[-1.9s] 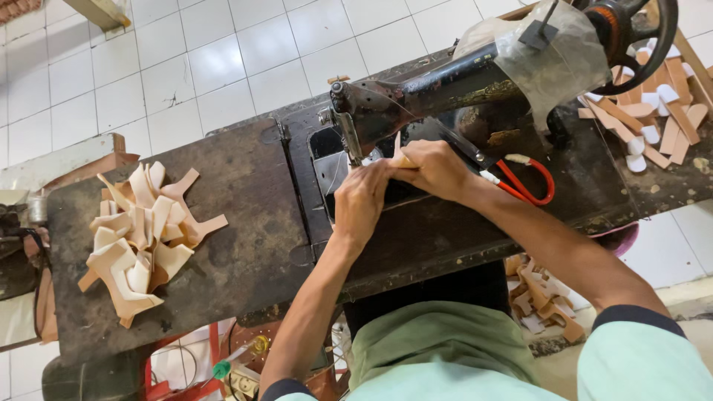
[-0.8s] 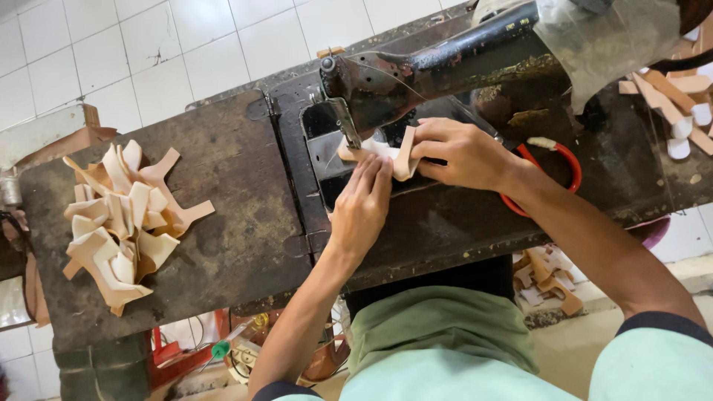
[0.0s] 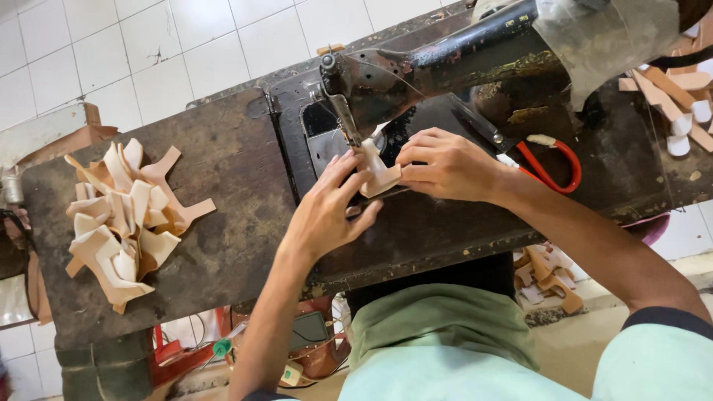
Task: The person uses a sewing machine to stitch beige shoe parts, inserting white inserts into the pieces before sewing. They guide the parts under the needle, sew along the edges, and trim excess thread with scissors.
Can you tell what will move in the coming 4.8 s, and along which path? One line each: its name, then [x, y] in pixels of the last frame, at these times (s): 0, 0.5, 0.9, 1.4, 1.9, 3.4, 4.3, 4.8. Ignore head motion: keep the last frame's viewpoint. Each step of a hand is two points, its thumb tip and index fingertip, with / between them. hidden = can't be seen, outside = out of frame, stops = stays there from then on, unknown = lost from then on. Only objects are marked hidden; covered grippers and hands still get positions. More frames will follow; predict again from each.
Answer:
beige shoe upper with white lining: [375, 173] [373, 166] [373, 157] [371, 153] [372, 146] [327, 168] [304, 118] [307, 121]
left hand: [373, 203]/[366, 177] [371, 198]/[373, 174] [362, 188]/[373, 161] [354, 179]/[365, 157] [350, 170]/[352, 155] [363, 174]/[349, 169] [350, 150]/[332, 140] [303, 125]/[284, 109]
right hand: [405, 188]/[408, 179] [406, 184]/[404, 175] [406, 176]/[396, 166] [402, 177]/[388, 165] [390, 188]/[371, 178] [379, 125]/[371, 122] unknown

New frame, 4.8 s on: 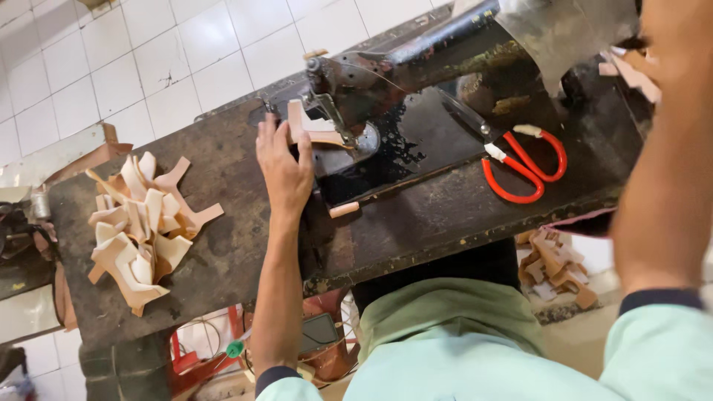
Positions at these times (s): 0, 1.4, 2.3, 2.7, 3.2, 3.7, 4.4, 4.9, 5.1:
beige shoe upper with white lining: [306, 127] [327, 176] [323, 173] [327, 174] stops
beige strap with rounded end: hidden hidden [628, 22] outside [363, 184] [393, 214] [376, 224] [384, 211] [380, 203]
small white tab: hidden hidden hidden hidden [363, 179] [373, 186] [368, 187] [411, 185] outside
left hand: [303, 131]/[285, 118] [364, 196]/[362, 186] [371, 198]/[367, 185] [377, 198]/[373, 185] [368, 187]/[370, 182] [377, 193]/[376, 191] [366, 197]/[375, 193] [369, 191]/[363, 192] [376, 188]/[362, 168]
right hand: outside [651, 80]/[659, 64] [636, 8]/[636, 19] outside [380, 195]/[368, 178] [380, 204]/[379, 190] [376, 183]/[380, 175] [442, 188]/[443, 185] outside/[567, 388]

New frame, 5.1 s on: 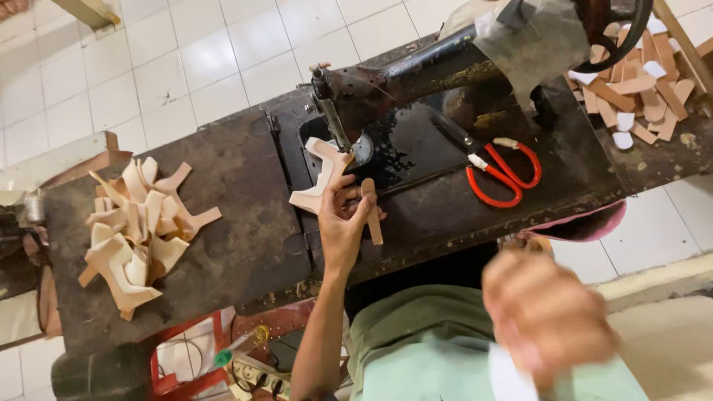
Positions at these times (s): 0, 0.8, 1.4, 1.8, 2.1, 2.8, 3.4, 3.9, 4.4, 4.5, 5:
beige shoe upper with white lining: [325, 176] [325, 176] [325, 176] [325, 176] [325, 176] [321, 155] [324, 158] [324, 155] stops
beige strap with rounded end: [372, 212] [399, 194] [400, 190] [399, 185] [407, 181] [373, 155] [362, 157] [378, 148] stops
black sewing machine handwheel: [610, 17] [610, 17] [610, 17] [610, 17] [610, 17] [610, 17] [610, 17] [610, 17] [608, 16] [615, 1] [606, 17]
left hand: [369, 197]/[355, 179] [399, 196]/[385, 179] [398, 197]/[396, 187] [399, 188]/[386, 179] [396, 187]/[391, 176] [354, 181]/[353, 164] [353, 187]/[351, 172] [351, 189]/[351, 157] [349, 187]/[351, 164] [349, 186]/[350, 158] [344, 181]/[350, 159]
right hand: [544, 366]/[541, 349] [411, 171]/[404, 172] [407, 179]/[409, 177] [413, 172]/[413, 167] [412, 183]/[411, 174] [387, 149]/[389, 145] [370, 153]/[374, 146] [534, 66]/[531, 65] outside outside [361, 82]/[339, 67]

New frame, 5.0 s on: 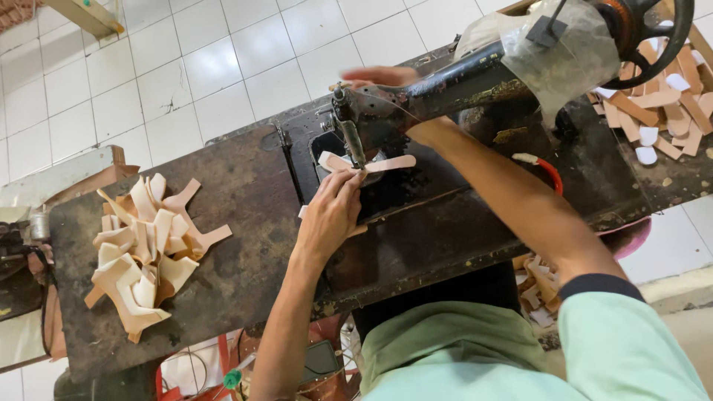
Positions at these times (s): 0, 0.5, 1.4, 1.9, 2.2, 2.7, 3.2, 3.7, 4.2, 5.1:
beige shoe upper with white lining: [335, 166] [333, 166] [329, 162] [398, 191] [400, 189] [393, 192] [394, 184] [395, 181] [376, 169] [377, 170]
beige strap with rounded end: [390, 164] [381, 165] [375, 162] [356, 178] [358, 178] [354, 177] [354, 175] [354, 174] [345, 176] [347, 177]
left hand: [355, 195]/[361, 173] [353, 200]/[358, 174] [354, 188]/[356, 177] [369, 192]/[353, 191] [366, 193]/[359, 187] [358, 187]/[355, 176] [358, 184]/[353, 179] [359, 184]/[354, 177] [350, 176]/[340, 164] [348, 175]/[340, 161]
right hand: [373, 96]/[350, 80] [392, 173]/[384, 164] [388, 164]/[379, 158] [368, 123]/[364, 77] [370, 133]/[362, 81] [381, 143]/[378, 136] [377, 143]/[372, 139] [373, 144]/[369, 124] [372, 134]/[364, 111] [387, 135]/[385, 131]

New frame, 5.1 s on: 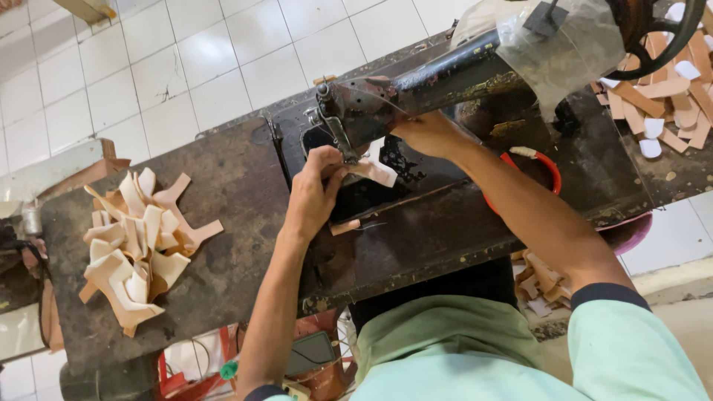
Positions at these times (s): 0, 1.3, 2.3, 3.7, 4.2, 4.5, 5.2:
beige shoe upper with white lining: [372, 163] [374, 159] [316, 137] [304, 99] [290, 116] [284, 139] [284, 202]
beige strap with rounded end: [342, 169] hidden [360, 193] [347, 162] [329, 142] [329, 150] [331, 170]
left hand: [343, 168]/[334, 153] [341, 164]/[335, 152] [353, 182]/[340, 153] [349, 173]/[343, 146] [347, 170]/[340, 157] [347, 173]/[340, 156] [344, 187]/[335, 166]
right hand: [383, 125]/[382, 121] [381, 132]/[383, 137] [379, 172]/[370, 162] [378, 148]/[392, 156] [373, 141]/[370, 144] [373, 142]/[363, 136] [374, 143]/[365, 137]

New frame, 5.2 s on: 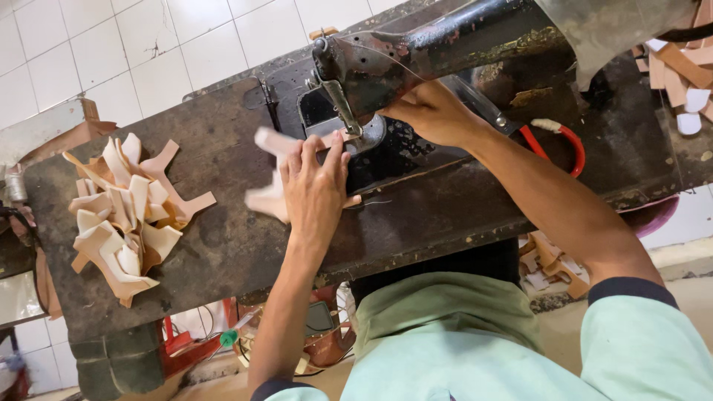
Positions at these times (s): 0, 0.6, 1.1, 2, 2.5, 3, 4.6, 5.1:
beige shoe upper with white lining: [281, 173] [353, 233] [400, 204] [393, 174] [389, 157] [390, 143] [338, 178] [332, 170]
beige strap with rounded end: [332, 139] [348, 151] [358, 154] [352, 143] [345, 130] hidden [298, 119] [281, 113]
black sewing machine handwheel: [685, 11] [685, 11] [685, 11] [685, 11] outside hidden outside outside
left hand: [346, 158]/[335, 134] [348, 177]/[349, 145] [372, 169]/[359, 145] [358, 154]/[327, 127] [354, 138]/[325, 121] [353, 143]/[330, 132] [301, 168]/[301, 183] [290, 162]/[292, 175]
right hand: [379, 110]/[369, 103] [375, 108]/[366, 99] [381, 120]/[391, 122] [386, 149]/[372, 135] [641, 11]/[640, 5] unknown

